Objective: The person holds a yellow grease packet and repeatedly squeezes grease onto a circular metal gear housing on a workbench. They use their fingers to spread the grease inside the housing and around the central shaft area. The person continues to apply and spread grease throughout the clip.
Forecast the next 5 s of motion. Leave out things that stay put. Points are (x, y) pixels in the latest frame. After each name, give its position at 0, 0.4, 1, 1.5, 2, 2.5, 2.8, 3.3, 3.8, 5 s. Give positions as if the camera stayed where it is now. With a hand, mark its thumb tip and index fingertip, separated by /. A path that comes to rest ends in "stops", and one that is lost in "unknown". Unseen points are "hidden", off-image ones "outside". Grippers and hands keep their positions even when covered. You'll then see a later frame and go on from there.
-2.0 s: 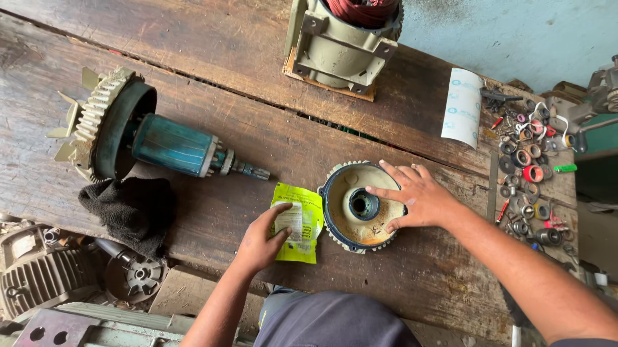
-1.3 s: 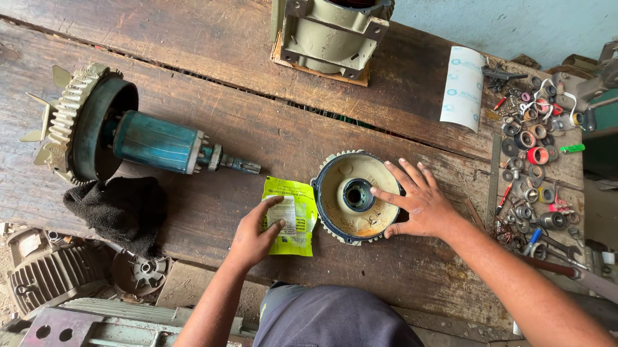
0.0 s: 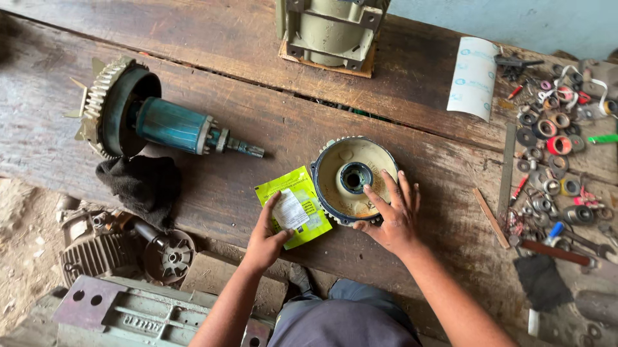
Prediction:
yellow grease packet: (293, 207) (293, 209) (295, 211) (293, 213) (300, 215) (319, 265) (325, 272) (329, 247) (338, 239) (327, 243)
narrow yellow packet strip: hidden hidden hidden hidden hidden (294, 285) (315, 261) (251, 241) (247, 235) outside
left hand: (291, 231)/(279, 190) (293, 232)/(282, 192) (293, 232)/(285, 192) (295, 242)/(278, 199) (288, 238)/(248, 200) (305, 251)/(302, 231) (303, 241)/(297, 239) (266, 228)/(266, 229) (255, 223)/(256, 219) (214, 321)/(220, 319)
right hand: (350, 226)/(364, 187) (337, 223)/(354, 190) (353, 207)/(376, 170) (305, 282)/(323, 206) (342, 230)/(356, 189) (347, 245)/(343, 197) (358, 253)/(351, 210) (359, 259)/(357, 227) (373, 248)/(374, 210) (359, 241)/(350, 203)

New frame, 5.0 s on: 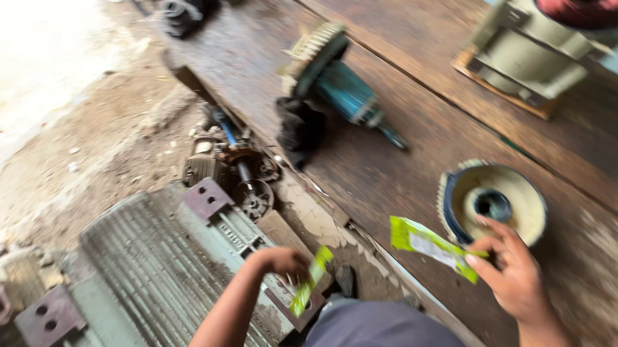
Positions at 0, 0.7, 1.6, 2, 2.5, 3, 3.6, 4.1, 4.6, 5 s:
yellow grease packet: (435, 248) (423, 253) (447, 268) (459, 250) (450, 250) (432, 250) (432, 253) (431, 252) (400, 201) (406, 196)
narrow yellow packet strip: (311, 280) (219, 183) hidden hidden hidden hidden hidden hidden hidden hidden
left hand: (304, 258)/(306, 260) (380, 227)/(383, 207) (442, 263)/(424, 258) (446, 248)/(425, 244) (445, 253)/(434, 251) (431, 251)/(417, 249) (433, 255)/(420, 251) (428, 257)/(420, 251) (405, 203)/(396, 203) (409, 196)/(400, 199)
right hand: (472, 262)/(480, 222) (463, 275)/(468, 233) (473, 294)/(497, 263) (459, 308)/(480, 268) (439, 294)/(450, 261) (420, 305)/(429, 267) (418, 310)/(445, 279) (448, 306)/(460, 288) (508, 280)/(533, 240) (474, 247)/(512, 210)

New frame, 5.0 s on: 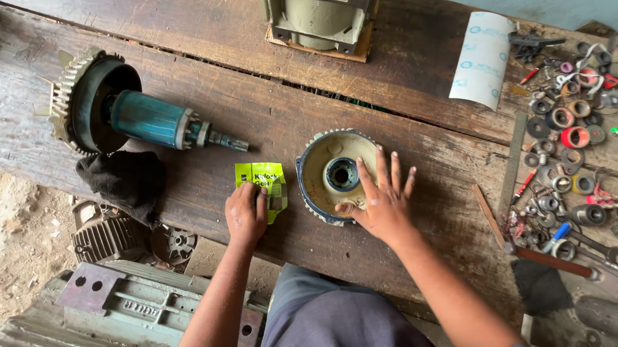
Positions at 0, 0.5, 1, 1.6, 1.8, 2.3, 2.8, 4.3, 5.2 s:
yellow grease packet: (262, 190) (258, 190) (260, 190) (263, 191) (263, 192) (268, 194) (269, 199) (273, 214) (274, 214)
left hand: (265, 189)/(258, 196) (264, 192)/(257, 197) (266, 194)/(258, 198) (269, 194)/(263, 197) (270, 194)/(264, 197) (273, 192)/(268, 198) (273, 192)/(268, 197) (273, 216)/(269, 209) (275, 215)/(270, 209)
right hand: (335, 211)/(356, 159) (322, 206)/(351, 159) (323, 203)/(340, 157) (326, 210)/(328, 162) (331, 214)/(326, 165) (335, 214)/(321, 173) (338, 220)/(324, 186) (298, 261)/(296, 212) (294, 264)/(307, 208)

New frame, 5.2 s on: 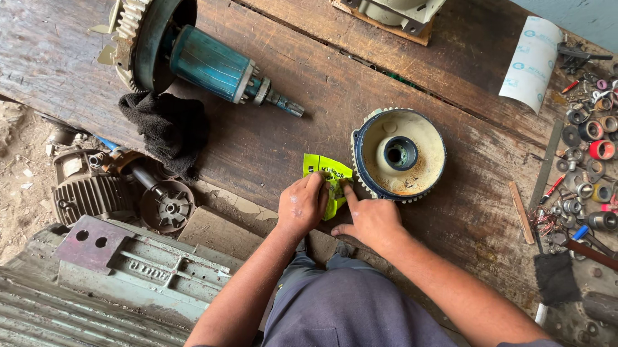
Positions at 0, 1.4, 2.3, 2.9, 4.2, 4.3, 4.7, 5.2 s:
right hand: (334, 237)/(350, 183) (495, 176)/(458, 118) (419, 206)/(467, 121) (384, 219)/(406, 146) outside outside (442, 220)/(473, 145) outside/(570, 136)

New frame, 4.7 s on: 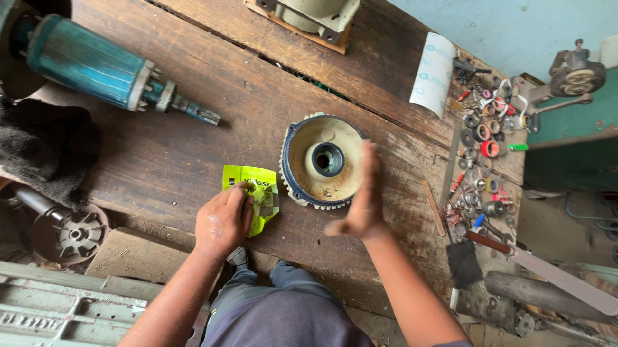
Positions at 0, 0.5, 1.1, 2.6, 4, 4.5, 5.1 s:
yellow grease packet: (250, 197) (250, 196) (250, 196) (260, 193) (260, 197) (262, 201) (265, 201)
left hand: (251, 200)/(246, 194) (251, 199)/(247, 192) (252, 198)/(246, 192) (269, 200)/(265, 159) (270, 209)/(281, 174) (271, 214)/(284, 186) (268, 205)/(267, 165)
right hand: (354, 226)/(378, 151) (508, 224)/(454, 141) (359, 207)/(375, 154) (379, 196)/(366, 168) (330, 231)/(337, 202) (329, 230)/(337, 202) (340, 224)/(342, 201)

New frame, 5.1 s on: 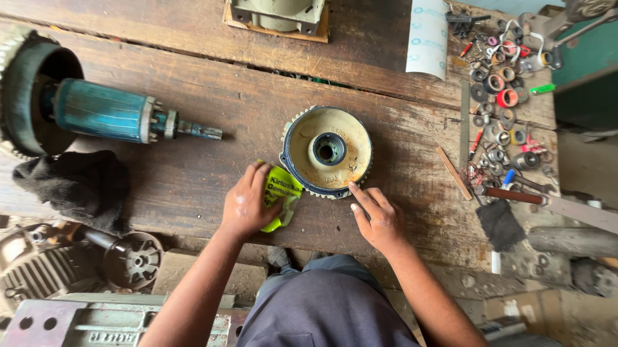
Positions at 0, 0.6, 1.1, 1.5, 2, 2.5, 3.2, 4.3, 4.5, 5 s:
yellow grease packet: (277, 198) (275, 189) (269, 200) (276, 212) (285, 220) (256, 195) (255, 214) (299, 238) (306, 238) (251, 244)
round metal gear housing: (327, 150) (328, 153) (326, 157) (323, 159) (320, 162) (320, 161) (313, 163) (298, 169) (297, 171) (295, 173)
left hand: (282, 201)/(272, 163) (283, 196)/(293, 165) (284, 217)/(303, 189) (297, 230)/(310, 200) (298, 235)/(316, 211) (264, 205)/(268, 159) (264, 235)/(272, 191) (311, 260)/(315, 217) (320, 256)/(326, 214) (260, 261)/(262, 223)
right hand: (354, 206)/(351, 183) (364, 199)/(361, 176) (367, 195)/(360, 172) (360, 205)/(355, 181) (356, 208)/(351, 184) (354, 209)/(350, 185) (339, 220)/(341, 192) (330, 223)/(329, 194) (335, 220)/(331, 192) (340, 216)/(335, 190)

